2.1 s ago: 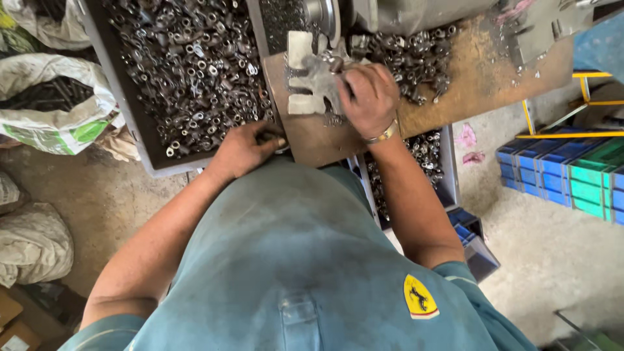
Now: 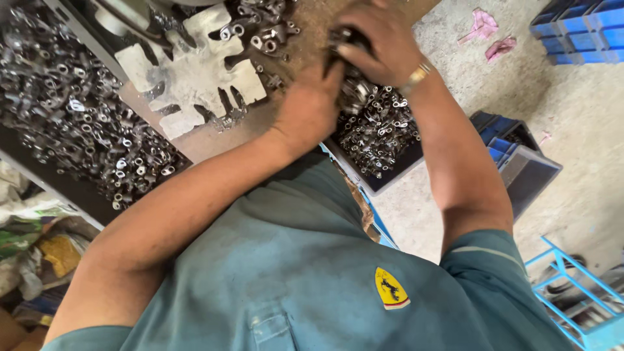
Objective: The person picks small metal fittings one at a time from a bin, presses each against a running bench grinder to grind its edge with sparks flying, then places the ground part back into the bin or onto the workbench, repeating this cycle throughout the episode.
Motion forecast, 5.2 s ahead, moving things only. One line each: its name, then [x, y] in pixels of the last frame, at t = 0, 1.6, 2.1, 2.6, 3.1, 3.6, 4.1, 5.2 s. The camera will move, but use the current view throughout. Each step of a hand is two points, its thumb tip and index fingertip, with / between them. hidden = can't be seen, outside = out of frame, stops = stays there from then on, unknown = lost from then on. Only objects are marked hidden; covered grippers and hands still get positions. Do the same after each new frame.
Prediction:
pile of small metal fittings: [353, 86] [332, 138] [332, 138] [332, 138] [383, 105] [396, 108] [378, 111] [337, 132]
small metal fitting: [263, 43] [263, 43] [265, 21] hidden hidden hidden hidden hidden
left hand: [330, 97]/[340, 61] [203, 171]/[199, 153] [200, 174]/[196, 155] [187, 170]/[186, 153] [182, 171]/[181, 153] [182, 166]/[178, 147] [169, 172]/[164, 157] [94, 65]/[75, 46]
right hand: [340, 45]/[340, 22] [356, 92]/[355, 67] [269, 31]/[258, 4] [296, 92]/[288, 71] [387, 84]/[420, 76] [329, 72]/[353, 44] [375, 136]/[380, 114] [264, 154]/[260, 144]

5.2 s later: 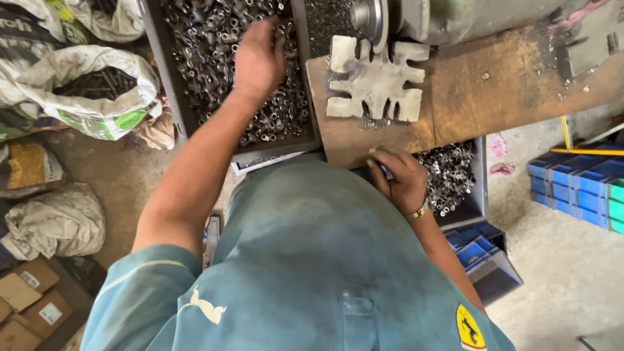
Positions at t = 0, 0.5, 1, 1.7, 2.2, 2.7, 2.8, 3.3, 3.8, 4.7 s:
small metal fitting: hidden [383, 105] [381, 64] [392, 61] [425, 57] [468, 53] stops
small metal fitting: hidden hidden hidden hidden hidden [330, 107] [333, 108] [386, 71] [379, 57] [453, 78]
left hand: [283, 29]/[281, 9] [328, 111]/[332, 101] [312, 143]/[309, 129] [307, 149]/[304, 139] [274, 93]/[278, 81] [325, 120]/[327, 98] [335, 123]/[336, 98] [250, 114]/[241, 95] [230, 119]/[216, 108] [306, 110]/[308, 109]
right hand: [368, 162]/[373, 153] [362, 98]/[377, 87] [372, 68]/[391, 66] [374, 60]/[398, 55] [428, 82]/[443, 81] [329, 132]/[344, 106] [334, 129]/[344, 105] [381, 80]/[404, 63] [376, 64]/[397, 60] [326, 140]/[341, 116]

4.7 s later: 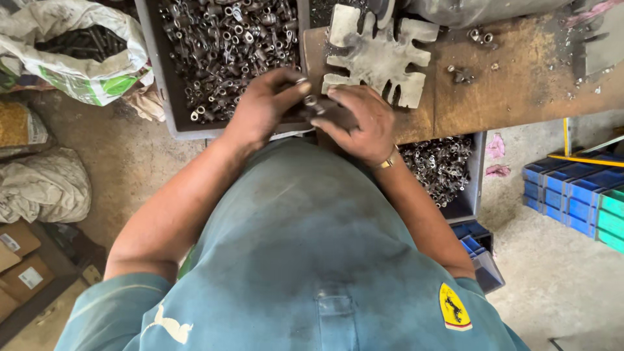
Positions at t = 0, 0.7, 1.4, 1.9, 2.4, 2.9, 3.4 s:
small metal fitting: [311, 103] [380, 40] [425, 60] [460, 75] stops
small metal fitting: hidden hidden hidden [282, 75] [328, 58] [380, 39] [370, 39]
left hand: [301, 87]/[304, 87] [257, 105]/[264, 92] [254, 103]/[257, 80] [286, 51]/[289, 41] [305, 104]/[298, 101] [292, 128]/[292, 115] [285, 112]/[278, 97]
right hand: [319, 122]/[337, 96] [374, 46]/[394, 40] [350, 52]/[363, 29] [294, 107]/[304, 79] [365, 74]/[383, 62] [374, 44]/[395, 41] [357, 39]/[382, 35]

